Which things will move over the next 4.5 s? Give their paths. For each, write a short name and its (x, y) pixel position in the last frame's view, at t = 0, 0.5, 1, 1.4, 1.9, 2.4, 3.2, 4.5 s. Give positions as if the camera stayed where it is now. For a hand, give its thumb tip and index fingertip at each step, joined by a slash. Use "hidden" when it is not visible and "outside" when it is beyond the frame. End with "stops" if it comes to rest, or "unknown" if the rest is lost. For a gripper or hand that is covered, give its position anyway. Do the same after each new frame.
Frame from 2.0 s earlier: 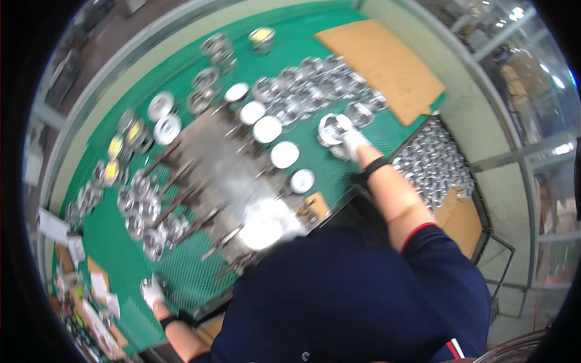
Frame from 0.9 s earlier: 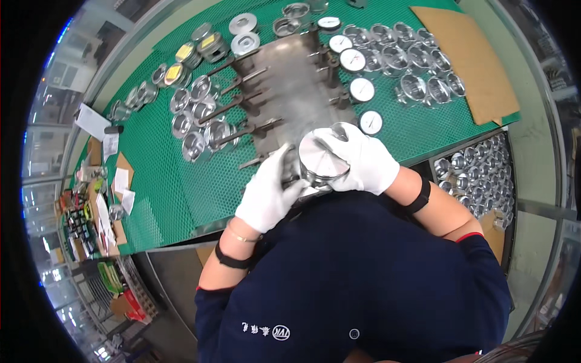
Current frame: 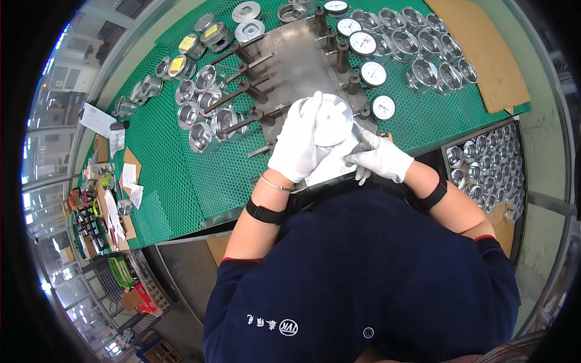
silver aluminium piston: (330, 122) (329, 120) (426, 140) (425, 101) (403, 86) (397, 82) stops
silver aluminium piston: (227, 123) (227, 123) (227, 123) (227, 123) (227, 123) (230, 148) (211, 232) (328, 127)
silver aluminium piston: (202, 137) (202, 137) (202, 137) (202, 137) (190, 110) (194, 130) hidden (216, 192)
silver aluminium piston: (211, 101) (211, 101) (211, 101) (211, 101) (211, 101) (219, 118) (233, 160) (233, 160)
left hand: (336, 143)/(320, 93) (336, 141)/(319, 91) (248, 116)/(246, 94) (226, 127)/(200, 103) (233, 124)/(215, 110) (225, 144)/(212, 127) (239, 205)/(203, 194) (335, 144)/(326, 97)
right hand: (348, 161)/(352, 125) (347, 158)/(352, 123) (426, 129)/(419, 101) (417, 109)/(410, 95) (392, 92)/(387, 99) (419, 108)/(416, 108) (349, 145)/(333, 114) (347, 162)/(352, 126)

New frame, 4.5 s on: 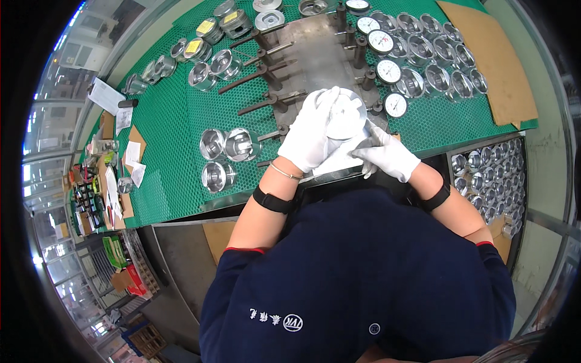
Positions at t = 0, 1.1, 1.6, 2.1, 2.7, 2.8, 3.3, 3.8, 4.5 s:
silver aluminium piston: (342, 114) (344, 110) (452, 119) (484, 114) stops
silver aluminium piston: (216, 176) (216, 176) (216, 176) (213, 173) (246, 157) (296, 147) (340, 131) (342, 114) (343, 110)
left hand: (346, 137)/(341, 89) (347, 133)/(333, 86) (236, 140)/(218, 128) (231, 165)/(216, 172) (241, 167)/(248, 158) (280, 164)/(286, 147) (341, 154)/(331, 109) (344, 135)/(329, 88) (350, 129)/(339, 89)
right hand: (355, 155)/(363, 122) (354, 153)/(363, 117) (464, 126)/(458, 122) (482, 116)/(483, 115) (360, 153)/(344, 112) (330, 179)/(326, 110) (350, 148)/(341, 105) (359, 154)/(363, 121) (357, 153)/(364, 116)

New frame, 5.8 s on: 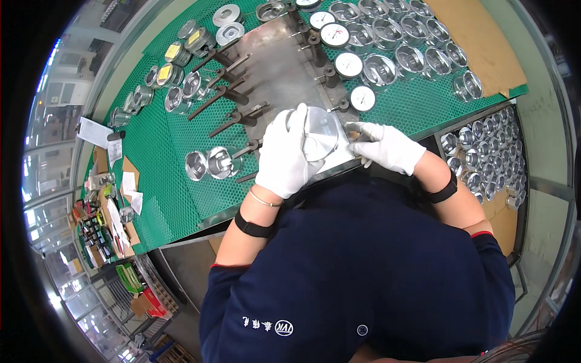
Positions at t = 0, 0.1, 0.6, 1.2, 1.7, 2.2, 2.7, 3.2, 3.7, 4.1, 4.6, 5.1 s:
silver aluminium piston: (316, 133) (310, 128) (307, 117) (310, 125) (312, 132) (450, 94) stops
silver aluminium piston: (222, 162) (222, 162) (222, 162) (222, 162) (222, 162) (221, 159) (219, 175) (262, 167) (309, 141) (312, 123) (309, 115) (309, 114)
left hand: (317, 154)/(304, 106) (317, 148)/(296, 102) (316, 138)/(295, 93) unknown
right hand: (353, 150)/(347, 129) (344, 157)/(340, 129) (334, 158)/(336, 121) (332, 157)/(336, 117) (332, 149)/(333, 104) (452, 101)/(446, 101) (452, 98)/(462, 95) (308, 179)/(294, 116) (323, 157)/(304, 112) (331, 158)/(335, 127) (330, 155)/(337, 120) (329, 155)/(336, 117)

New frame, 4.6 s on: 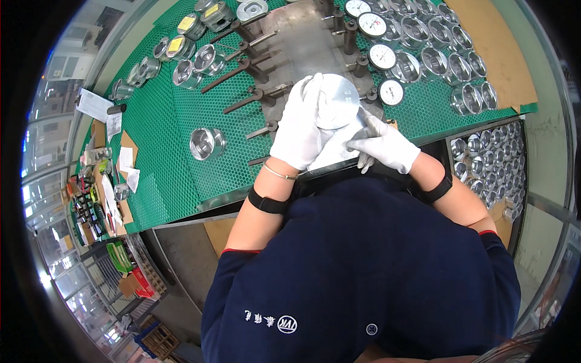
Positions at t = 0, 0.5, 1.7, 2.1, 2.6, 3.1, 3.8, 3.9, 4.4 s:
silver aluminium piston: (335, 102) (335, 101) (446, 98) stops
silver aluminium piston: (206, 143) (206, 143) (217, 165) (319, 142) (333, 119) (333, 103) (333, 102) (333, 102) (432, 134)
left hand: (338, 125)/(322, 74) (336, 123)/(321, 74) (204, 151)/(207, 153) (288, 147)/(304, 137) (335, 135)/(317, 94) (339, 122)/(320, 77) (339, 122)/(317, 75) (337, 121)/(317, 75) (212, 61)/(211, 53)
right hand: (350, 146)/(358, 112) (350, 146)/(357, 108) (439, 103)/(457, 87) (335, 170)/(330, 93) (356, 146)/(357, 99) (351, 147)/(357, 114) (349, 147)/(356, 114) (349, 146)/(357, 113) (447, 123)/(437, 101)

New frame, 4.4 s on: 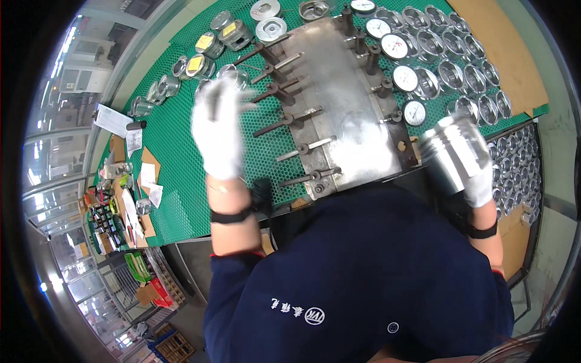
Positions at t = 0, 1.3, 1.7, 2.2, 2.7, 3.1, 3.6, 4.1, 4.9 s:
silver aluminium piston: (453, 152) (442, 121) stops
silver aluminium piston: hidden (215, 103) (223, 120) (248, 204) (363, 155) (356, 139) (356, 124) (356, 123) (503, 228)
silver aluminium piston: hidden (241, 91) (248, 130) (241, 159) stops
left hand: (239, 89)/(236, 79) (239, 82)/(217, 92) (241, 124)/(225, 112) (239, 208)/(218, 191) (346, 189)/(338, 138) (364, 159)/(342, 115) (364, 148)/(342, 99) (366, 145)/(343, 101) (208, 155)/(193, 152)
right hand: (467, 142)/(457, 119) (467, 141)/(472, 134) (468, 138)/(475, 123) (412, 115)/(406, 81) (373, 182)/(362, 118) (385, 166)/(382, 120) (378, 165)/(381, 129) (380, 167)/(378, 129) (500, 231)/(497, 228)

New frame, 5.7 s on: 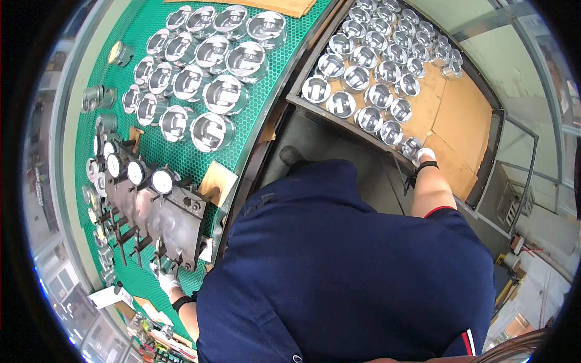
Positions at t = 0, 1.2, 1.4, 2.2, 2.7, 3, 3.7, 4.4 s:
silver aluminium piston: (411, 148) hidden hidden hidden hidden hidden hidden (483, 198)
silver aluminium piston: (161, 267) (161, 266) (166, 239) (154, 223) (152, 224) (152, 222) (260, 179) (446, 152)
left hand: (169, 262)/(155, 258) (169, 275)/(166, 263) (184, 254)/(168, 243) (178, 219)/(139, 212) (175, 219)/(137, 212) (175, 218)/(137, 211) (209, 247)/(192, 225) outside/(419, 357)
right hand: (418, 158)/(420, 158) (192, 272)/(143, 235) (191, 242)/(148, 223) (199, 219)/(185, 186) (196, 221)/(184, 188) (191, 227)/(186, 193) (273, 169)/(255, 152) (446, 158)/(444, 157)

